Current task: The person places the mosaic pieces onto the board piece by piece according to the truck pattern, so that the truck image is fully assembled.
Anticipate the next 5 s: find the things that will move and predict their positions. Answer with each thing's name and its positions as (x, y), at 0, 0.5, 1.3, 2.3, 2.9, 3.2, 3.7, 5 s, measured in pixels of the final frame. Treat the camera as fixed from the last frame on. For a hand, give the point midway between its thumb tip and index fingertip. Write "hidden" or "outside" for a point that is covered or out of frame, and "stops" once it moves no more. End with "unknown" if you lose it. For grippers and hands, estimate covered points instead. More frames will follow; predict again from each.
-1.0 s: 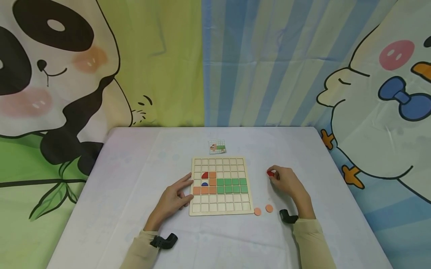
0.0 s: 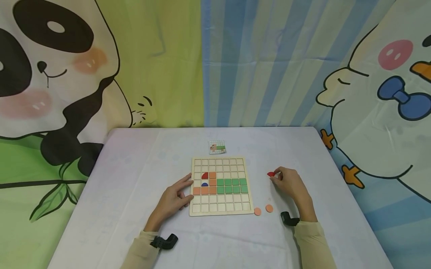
red quarter-circle mosaic piece: (271, 174) (268, 173) (246, 174) (222, 178) (208, 182) (202, 183) (198, 183) (197, 183)
right hand: (272, 178) (269, 176) (247, 176) (221, 179) (207, 183) (200, 183) (197, 184) (197, 184)

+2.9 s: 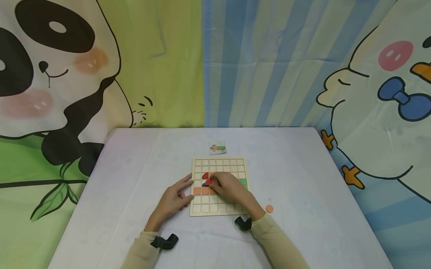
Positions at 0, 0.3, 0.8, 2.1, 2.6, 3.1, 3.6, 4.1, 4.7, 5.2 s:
red quarter-circle mosaic piece: (208, 182) (202, 183) (198, 183) stops
right hand: (207, 183) (201, 184) (197, 184) (197, 184) (214, 187) (240, 197) (254, 210) (257, 216) stops

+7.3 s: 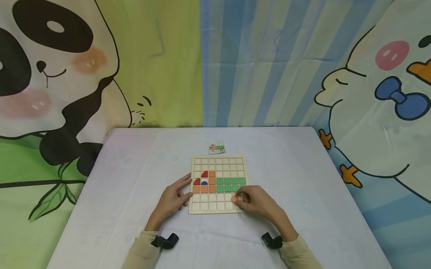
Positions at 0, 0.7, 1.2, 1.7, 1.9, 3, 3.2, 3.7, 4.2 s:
orange round mosaic piece: hidden hidden hidden hidden hidden (268, 208) (268, 208) (268, 206) (254, 202)
right hand: (233, 201) (233, 201) (234, 198) (234, 200) (234, 199) (266, 211) (267, 212) (266, 210) (251, 206)

